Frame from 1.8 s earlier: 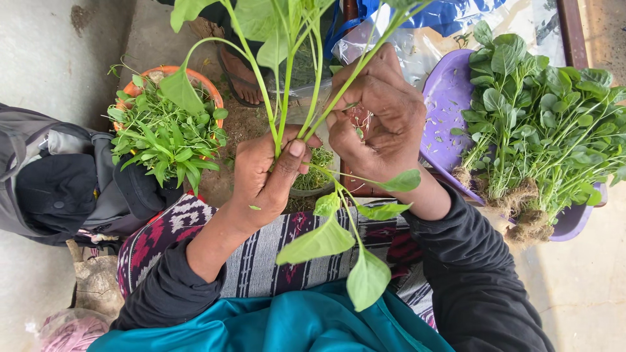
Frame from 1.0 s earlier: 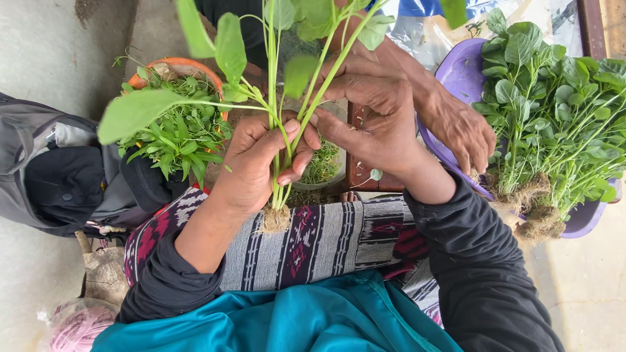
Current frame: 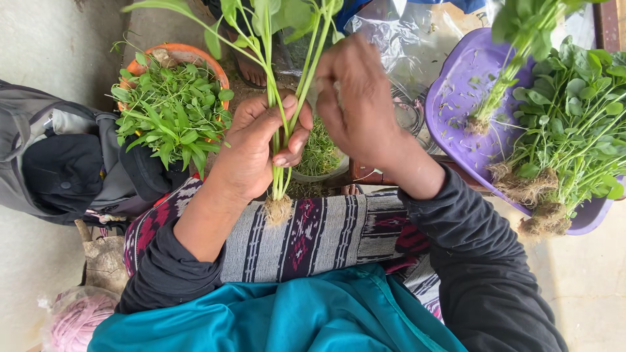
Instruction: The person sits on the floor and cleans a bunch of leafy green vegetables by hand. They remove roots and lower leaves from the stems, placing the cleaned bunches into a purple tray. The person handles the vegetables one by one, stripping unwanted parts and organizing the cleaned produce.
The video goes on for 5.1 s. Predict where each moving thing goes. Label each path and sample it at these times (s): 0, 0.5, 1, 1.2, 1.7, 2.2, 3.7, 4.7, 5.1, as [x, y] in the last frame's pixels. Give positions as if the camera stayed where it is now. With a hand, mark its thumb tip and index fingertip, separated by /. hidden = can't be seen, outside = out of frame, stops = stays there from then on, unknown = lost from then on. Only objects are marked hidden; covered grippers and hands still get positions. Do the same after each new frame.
bunch of leafy greens with roots: [282, 83] [209, 69] [207, 61] [194, 62] [173, 61] [137, 71] [179, 70] [185, 76] [169, 80]
left hand: [286, 103]/[302, 126] [226, 70]/[244, 51] [281, 93]/[273, 56] [253, 73]/[270, 69] [177, 53]/[203, 53] [152, 58]/[174, 57] [269, 92]/[240, 64] [299, 126]/[260, 78] [280, 110]/[252, 81]
right hand: [326, 85]/[327, 77] [299, 119]/[295, 110] [292, 129]/[283, 128] [296, 133]/[293, 138] [337, 76]/[300, 90] [293, 143]/[306, 117] [317, 116]/[326, 76] [350, 114]/[352, 112] [344, 128]/[330, 114]

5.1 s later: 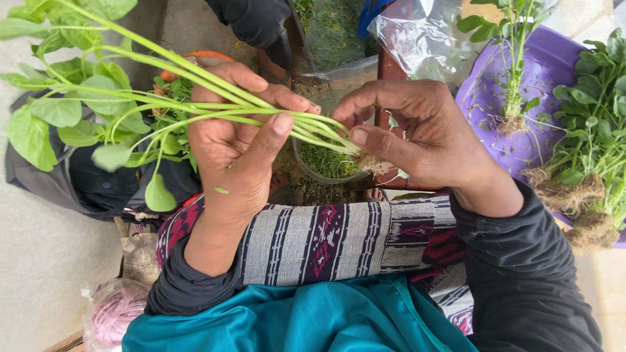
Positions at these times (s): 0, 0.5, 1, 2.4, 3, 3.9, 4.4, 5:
bunch of leafy greens with roots: [181, 98] [173, 106] [179, 137] [196, 98] [172, 131] stops
left hand: [289, 119]/[259, 92] [323, 133]/[289, 100] [319, 161]/[303, 147] [298, 102]/[288, 88] [290, 118]/[276, 111] [281, 117]/[267, 114] [289, 126]/[278, 114] [286, 124]/[272, 112]
right hand: [357, 132]/[342, 118] [337, 128]/[329, 119] [340, 162]/[337, 147] [333, 144]/[302, 124] [330, 156]/[331, 137] [358, 117]/[364, 120] [328, 160]/[324, 144] [362, 115]/[370, 111]

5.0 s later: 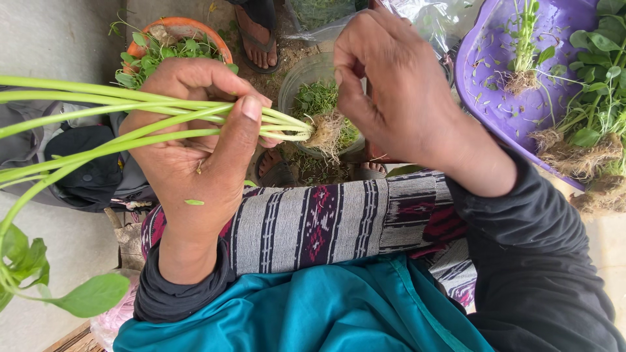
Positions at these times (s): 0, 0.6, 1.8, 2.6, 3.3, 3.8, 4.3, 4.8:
bunch of leafy greens with roots: [103, 119] [115, 122] [119, 111] [115, 93] [132, 124] [144, 134] [142, 124] [147, 77]
left hand: [252, 95]/[233, 81] [279, 105]/[266, 100] [286, 108]/[274, 101] [267, 85]/[253, 83] [277, 121]/[262, 98] [273, 140]/[255, 124] [275, 118]/[259, 102] [284, 77]/[271, 72]
right hand: [348, 77]/[357, 71] [326, 128]/[324, 121] [319, 123]/[321, 117] [303, 136]/[296, 127] [318, 137]/[314, 135] [345, 131]/[338, 117] [348, 94]/[345, 86] [301, 135]/[302, 128]

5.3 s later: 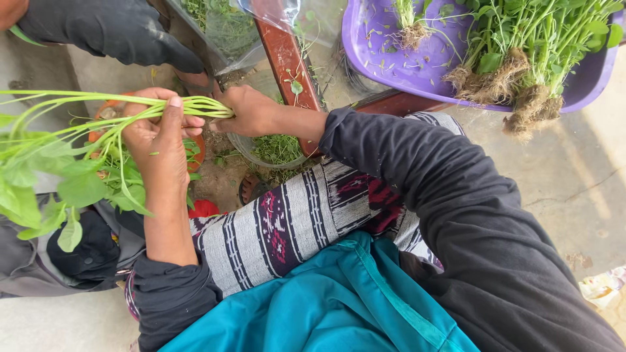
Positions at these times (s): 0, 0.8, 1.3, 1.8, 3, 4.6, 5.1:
bunch of leafy greens with roots: [103, 117] [113, 116] [111, 112] [111, 112] [30, 136] outside hidden
left hand: [177, 97]/[173, 95] [203, 90]/[188, 85] [200, 94]/[182, 86] [200, 93]/[181, 85] [110, 94]/[108, 92] [206, 107]/[210, 109] [223, 113]/[224, 113]
right hand: [216, 130]/[223, 118] [228, 114]/[237, 110] [233, 120]/[229, 106] [239, 122]/[241, 115] [196, 73]/[190, 61] outside unknown

